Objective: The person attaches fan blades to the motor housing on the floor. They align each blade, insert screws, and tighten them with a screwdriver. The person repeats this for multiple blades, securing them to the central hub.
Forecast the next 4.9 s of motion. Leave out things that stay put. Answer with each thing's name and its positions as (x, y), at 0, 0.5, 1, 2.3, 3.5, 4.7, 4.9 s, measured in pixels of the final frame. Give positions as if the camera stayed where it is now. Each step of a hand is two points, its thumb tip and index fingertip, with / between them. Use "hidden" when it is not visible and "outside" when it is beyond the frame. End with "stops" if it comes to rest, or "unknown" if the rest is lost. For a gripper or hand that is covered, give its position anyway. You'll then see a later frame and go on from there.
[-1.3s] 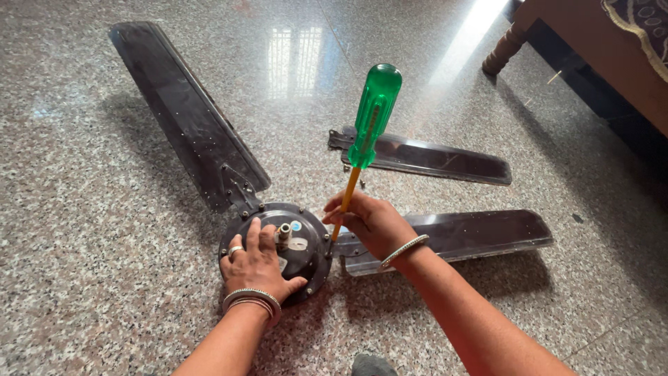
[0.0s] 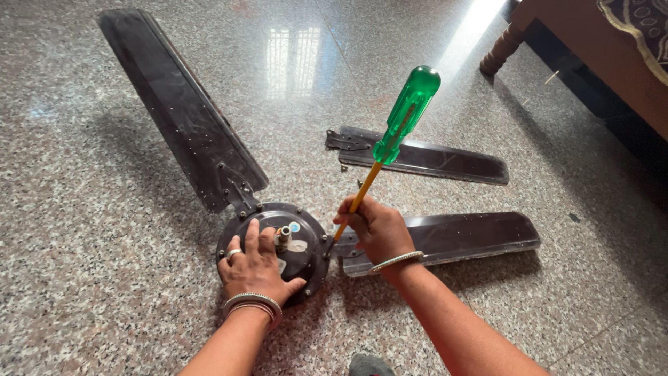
green-handled screwdriver with yellow shaft: (375, 170) (412, 166) (391, 174) (364, 200) (355, 202) stops
left hand: (302, 284)/(269, 230) (302, 282)/(264, 228) (304, 278)/(262, 224) (325, 194)/(328, 183) (342, 177)/(340, 159) (345, 151)/(324, 149) (341, 145)/(322, 151)
right hand: (344, 215)/(342, 212) (363, 207)/(361, 202) (350, 200)/(345, 196) (374, 206)/(380, 208) (369, 198)/(376, 195) (374, 181)/(374, 157) (377, 179)/(376, 156)

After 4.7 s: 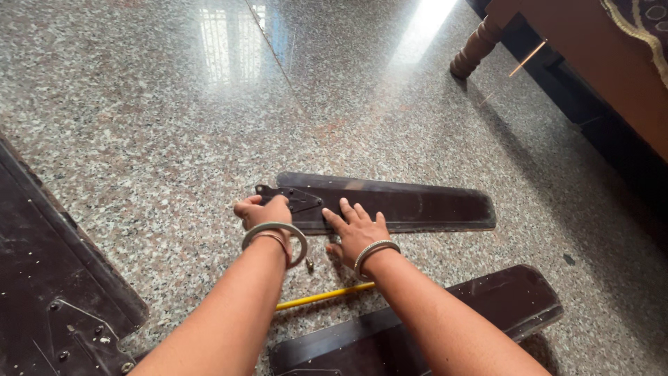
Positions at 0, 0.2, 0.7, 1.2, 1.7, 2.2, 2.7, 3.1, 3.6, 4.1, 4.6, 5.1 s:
dark brown fan blade: (381, 205) (384, 206) (390, 199) (380, 192) (417, 213) (440, 270) (463, 351) (466, 375) outside outside outside outside
left hand: (284, 202)/(255, 201) (277, 198)/(250, 204) (286, 190)/(283, 196) (274, 207)/(265, 202) (245, 232)/(240, 216) (222, 258)/(231, 234) (228, 219)/(255, 219) (226, 238)/(261, 237) (240, 339)/(284, 327) outside outside outside
right hand: (328, 247)/(326, 208) (331, 243)/(328, 207) (355, 207)/(336, 195) (353, 216)/(318, 197) (360, 262)/(306, 239) (381, 337)/(305, 306) outside/(317, 347) outside/(307, 354) outside outside outside outside

